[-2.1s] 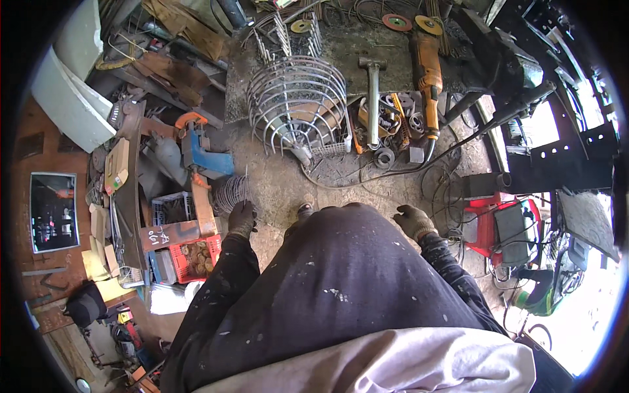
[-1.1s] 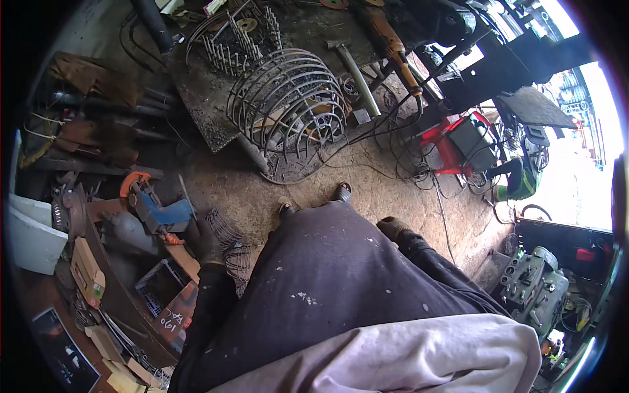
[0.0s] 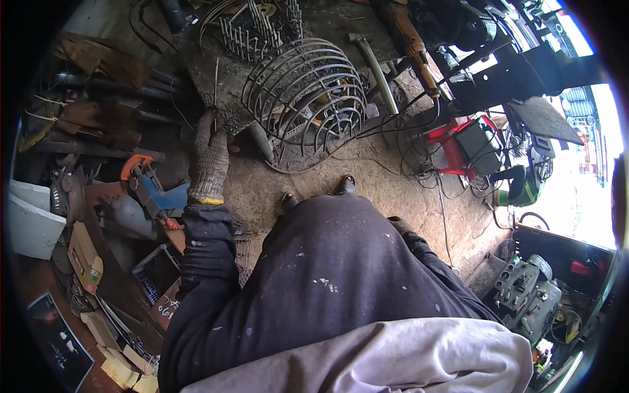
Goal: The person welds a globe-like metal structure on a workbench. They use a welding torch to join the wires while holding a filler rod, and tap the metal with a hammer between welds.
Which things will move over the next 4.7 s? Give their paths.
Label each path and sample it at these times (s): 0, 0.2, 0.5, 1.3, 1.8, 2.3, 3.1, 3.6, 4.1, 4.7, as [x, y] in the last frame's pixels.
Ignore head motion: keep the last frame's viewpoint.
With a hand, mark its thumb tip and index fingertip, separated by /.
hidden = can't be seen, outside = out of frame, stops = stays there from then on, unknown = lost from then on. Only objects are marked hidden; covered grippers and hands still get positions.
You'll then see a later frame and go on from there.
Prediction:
thin metal filler rod: [216, 85] [216, 84] [210, 93] [226, 101] [251, 105] [245, 107] [242, 106] [247, 80] [268, 71] [324, 90]
welding torch (electrode holder): [482, 54] [482, 54] [482, 54] [482, 54] [482, 54] [482, 54] [482, 54] [482, 54] [484, 51] [529, 75]
left hand: [222, 127]/[216, 110] [222, 129]/[216, 111] [216, 133]/[213, 125] [228, 142]/[222, 129] [248, 150]/[243, 136] [244, 153]/[238, 140] [252, 151]/[239, 139] [277, 133]/[260, 121] [288, 136]/[275, 122] [349, 143]/[336, 126]
right hand: [382, 220]/[383, 221] [379, 212]/[380, 213] [376, 211]/[377, 211] [374, 215]/[375, 215] [375, 213]/[376, 215] [370, 212]/[371, 213] [374, 192]/[375, 195] [429, 133]/[428, 134] [453, 55]/[464, 65] [505, 72]/[506, 75]

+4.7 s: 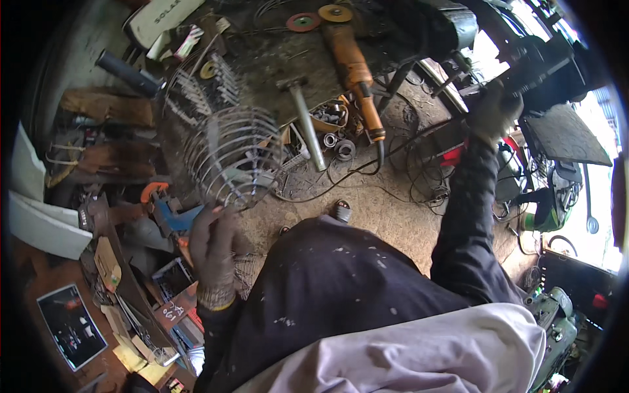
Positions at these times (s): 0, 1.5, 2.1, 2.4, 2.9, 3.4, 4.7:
thin metal filler rod: [208, 179] [284, 203] [241, 210] [220, 214] [235, 203] [236, 209] [234, 208]
welding torch (electrode holder): [521, 79] [143, 296] [133, 231] [140, 215] [153, 208] [159, 204] [148, 229]
left hand: [233, 224]/[226, 208] [197, 285]/[199, 256] [180, 243]/[181, 230] [184, 237]/[186, 226] [193, 236]/[195, 225] [196, 237]/[192, 219] [181, 252]/[182, 230]
right hand: [492, 79]/[496, 82] [277, 222]/[270, 214] [264, 267]/[263, 241] [243, 280]/[237, 253] [256, 256]/[253, 232] [257, 264]/[255, 243] [261, 259]/[258, 239]

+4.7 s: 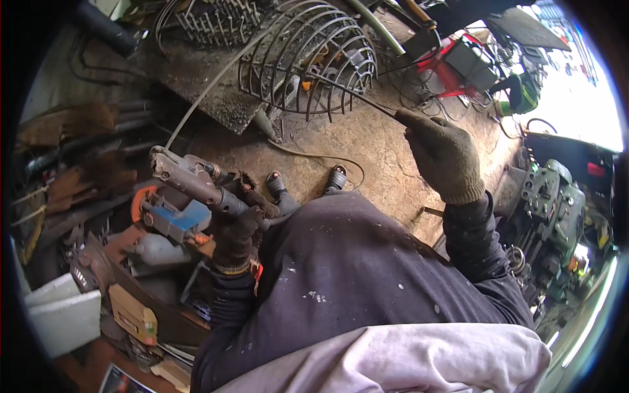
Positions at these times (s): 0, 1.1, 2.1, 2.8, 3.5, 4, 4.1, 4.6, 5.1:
thin metal filler rod: [352, 93] [362, 89] [363, 89] [359, 96] [363, 90] [361, 85] [361, 84] [361, 84] [365, 87]
welding torch (electrode holder): [203, 188] [206, 174] [184, 184] [176, 178] [193, 183] [200, 171] [196, 172] [197, 167] [202, 161]
left hand: [255, 210]/[240, 181] [249, 202]/[237, 174] [227, 211]/[211, 185] [230, 203]/[220, 182] [243, 208]/[223, 181] [242, 204]/[234, 175] [238, 203]/[230, 170] [243, 203]/[236, 172] [249, 195]/[240, 161]
right hand: [413, 135]/[403, 112] [424, 133]/[413, 111] [420, 132]/[410, 112] [420, 153]/[406, 120] [422, 132]/[411, 111] [420, 126]/[412, 106] stops

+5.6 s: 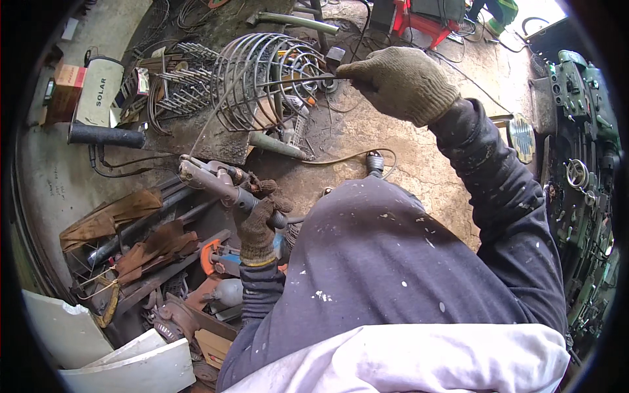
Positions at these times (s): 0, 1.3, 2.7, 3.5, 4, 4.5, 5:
welding torch (electrode holder): [224, 189] [214, 212] [224, 213] [237, 212] [243, 209] stops
left hand: [273, 202]/[258, 185] [255, 216]/[240, 205] [265, 215]/[246, 205] [272, 220]/[256, 209] stops

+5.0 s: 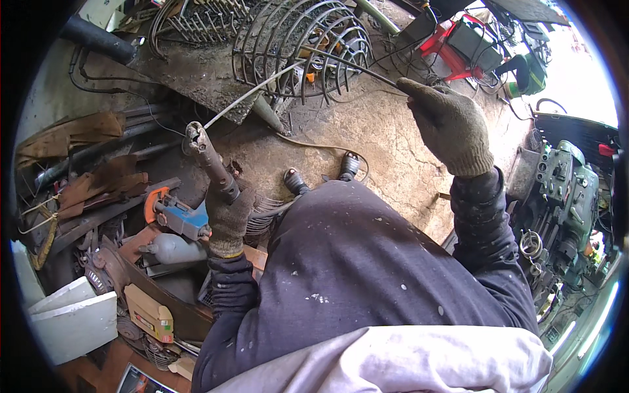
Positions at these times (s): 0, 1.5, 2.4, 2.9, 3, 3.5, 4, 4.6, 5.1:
welding torch (electrode holder): [216, 167] [215, 162] [213, 160] [213, 156] [212, 157] [216, 156] [216, 154] [198, 168] [208, 160]
left hand: [249, 192]/[234, 174] [251, 192]/[242, 175] [247, 193]/[236, 169] [245, 188]/[235, 170] [245, 189]/[236, 172] [244, 194]/[241, 179] [245, 192]/[241, 178] [236, 184]/[219, 166] [246, 186]/[236, 171]

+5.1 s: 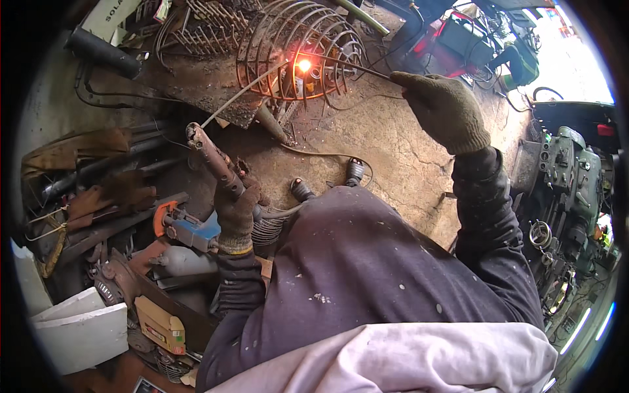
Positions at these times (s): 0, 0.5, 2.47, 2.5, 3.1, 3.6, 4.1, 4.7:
welding torch (electrode holder): [218, 164] [212, 158] [196, 66] [196, 64] [211, 54] [219, 46] stops
metal-handled hammer: [360, 13] [360, 13] outside outside [320, 136] [298, 138] [319, 125] [305, 141]
left hand: [256, 188]/[246, 175] [253, 186]/[240, 170] [230, 76]/[224, 65] [230, 75]/[223, 64] [243, 72]/[235, 64] [255, 63]/[244, 58] stops
right hand: [409, 94]/[397, 75] [414, 92]/[399, 78] outside outside [334, 166]/[341, 143] [320, 167]/[328, 143] [331, 157]/[339, 141] [326, 169]/[333, 147]

